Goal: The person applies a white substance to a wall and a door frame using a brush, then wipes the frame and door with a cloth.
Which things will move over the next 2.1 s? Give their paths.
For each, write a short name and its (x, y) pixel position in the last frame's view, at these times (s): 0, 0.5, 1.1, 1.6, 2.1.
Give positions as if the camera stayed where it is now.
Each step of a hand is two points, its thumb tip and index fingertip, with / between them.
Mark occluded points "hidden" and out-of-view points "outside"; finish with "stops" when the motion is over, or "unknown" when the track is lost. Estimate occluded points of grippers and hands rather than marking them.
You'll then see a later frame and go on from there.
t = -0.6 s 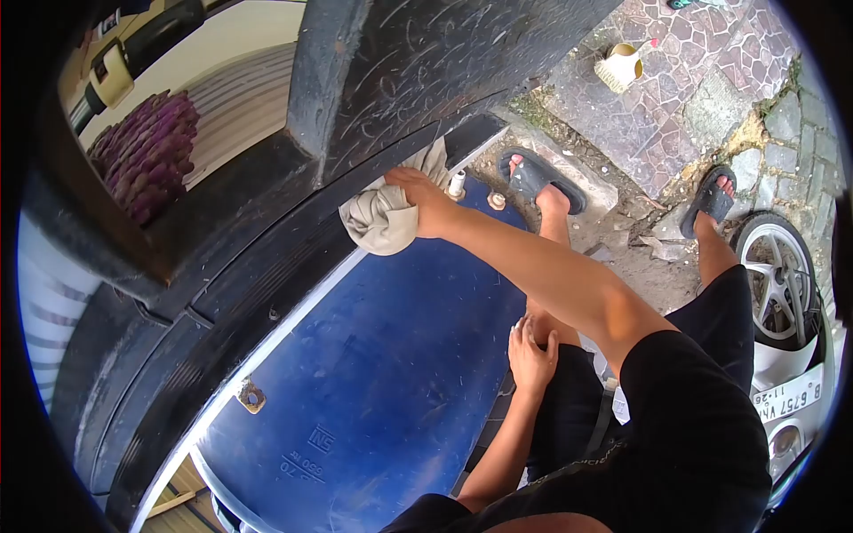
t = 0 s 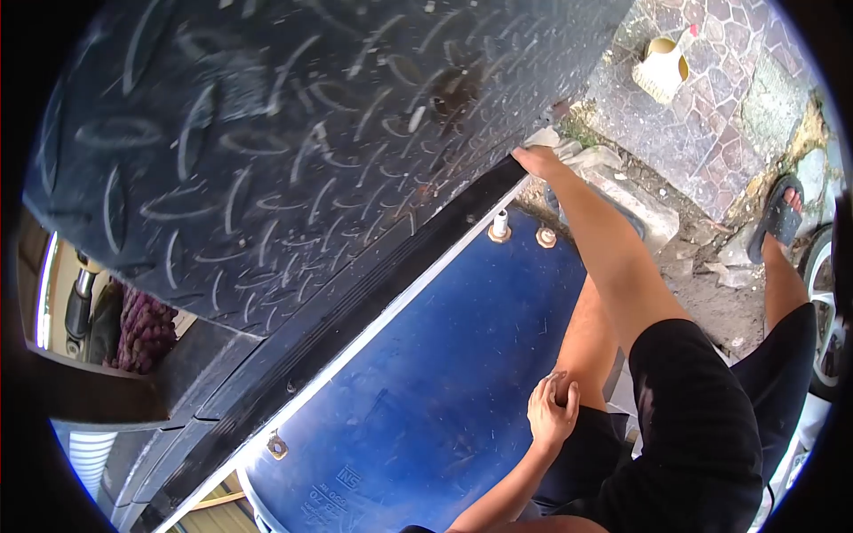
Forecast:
beige cloth: (549, 143) (455, 223) (486, 214) (490, 213) (521, 164)
right hand: (514, 147)/(527, 157) (413, 247)/(417, 231) (467, 196)/(475, 171) (483, 183)/(484, 177) (511, 176)/(511, 157)

